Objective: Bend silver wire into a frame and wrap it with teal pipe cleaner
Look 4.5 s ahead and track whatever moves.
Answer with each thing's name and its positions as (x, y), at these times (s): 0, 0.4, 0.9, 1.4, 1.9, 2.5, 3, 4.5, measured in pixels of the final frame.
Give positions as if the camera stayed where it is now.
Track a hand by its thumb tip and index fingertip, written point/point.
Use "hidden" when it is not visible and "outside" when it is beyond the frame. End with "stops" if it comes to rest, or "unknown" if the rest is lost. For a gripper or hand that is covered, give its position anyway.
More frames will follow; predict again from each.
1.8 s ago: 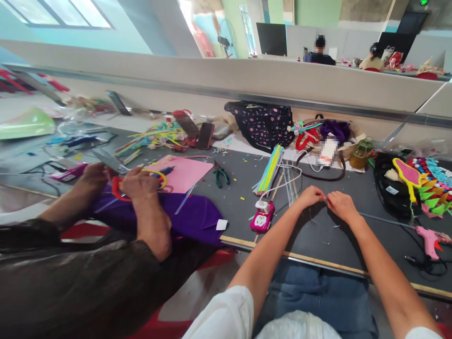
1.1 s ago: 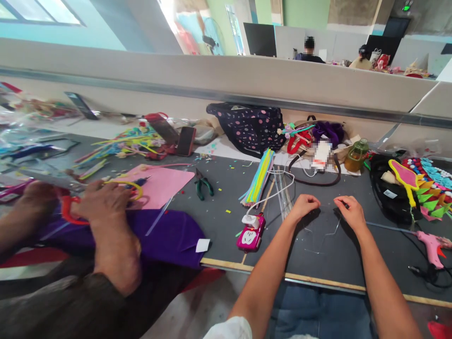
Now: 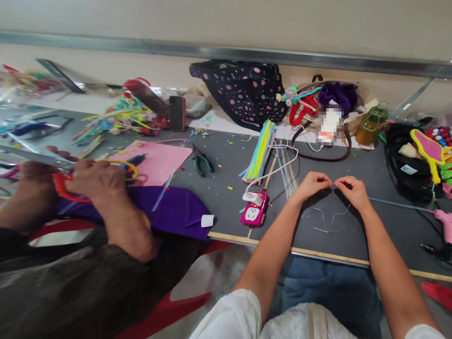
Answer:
right hand: (337, 183)/(335, 184) (354, 185)/(355, 188) (336, 213)/(339, 221) (341, 214)/(344, 222) (339, 220)/(338, 220) (333, 232)/(332, 236) stops

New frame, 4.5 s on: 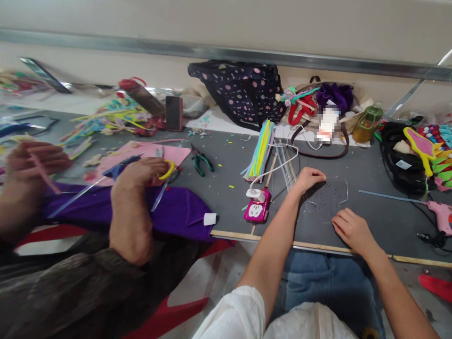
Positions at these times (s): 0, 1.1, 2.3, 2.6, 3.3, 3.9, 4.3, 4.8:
right hand: (335, 223)/(334, 226) (333, 183)/(331, 180) (335, 183)/(334, 185) (335, 183)/(335, 185) (336, 182)/(334, 184) (336, 181)/(334, 183) (346, 176)/(344, 177) (337, 182)/(336, 184)

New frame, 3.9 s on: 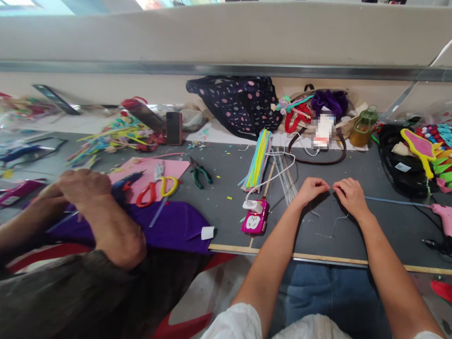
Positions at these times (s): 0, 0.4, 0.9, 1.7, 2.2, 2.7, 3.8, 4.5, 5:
bundle of pastel pipe cleaners: (258, 160) (258, 160) (258, 160) (258, 160) (258, 160) (258, 160) (255, 160) (253, 144) (363, 146)
right hand: (335, 188)/(334, 190) (345, 182)/(343, 183) (336, 188)/(335, 190) (334, 189)/(334, 190) (334, 189)/(333, 190) (334, 190)/(333, 191) (254, 185)/(250, 179) (242, 139)/(256, 140) (376, 192)/(388, 185)

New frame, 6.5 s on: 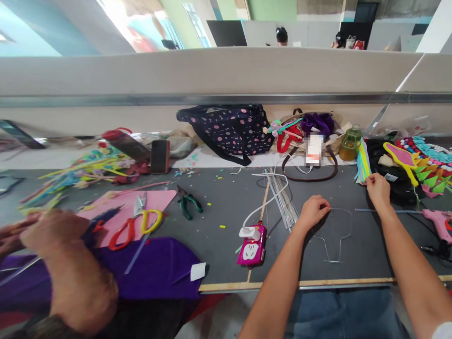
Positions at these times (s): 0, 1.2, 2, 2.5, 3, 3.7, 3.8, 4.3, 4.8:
teal pipe cleaner: hidden hidden (372, 173) (423, 177) (444, 246) (376, 204) stops
right hand: (368, 179)/(368, 179) (369, 184)/(369, 186) (387, 192)/(387, 194) outside (430, 211)/(430, 200) (337, 202)/(334, 203) (335, 203)/(333, 205) (334, 208)/(335, 211) (336, 207)/(336, 210)

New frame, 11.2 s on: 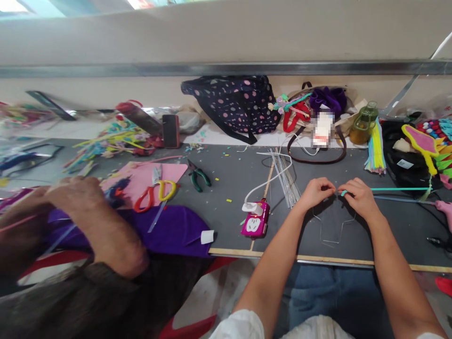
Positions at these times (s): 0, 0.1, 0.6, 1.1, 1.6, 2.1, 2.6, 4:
teal pipe cleaner: (386, 189) (386, 190) (389, 191) (388, 186) (382, 178) (361, 159) (358, 162) (354, 165)
right hand: (342, 191)/(337, 193) (342, 191)/(337, 193) (342, 191)/(338, 186) (349, 184)/(344, 185) (344, 187)/(338, 190) (341, 189)/(337, 192) (341, 189)/(337, 191) (344, 198)/(340, 194)

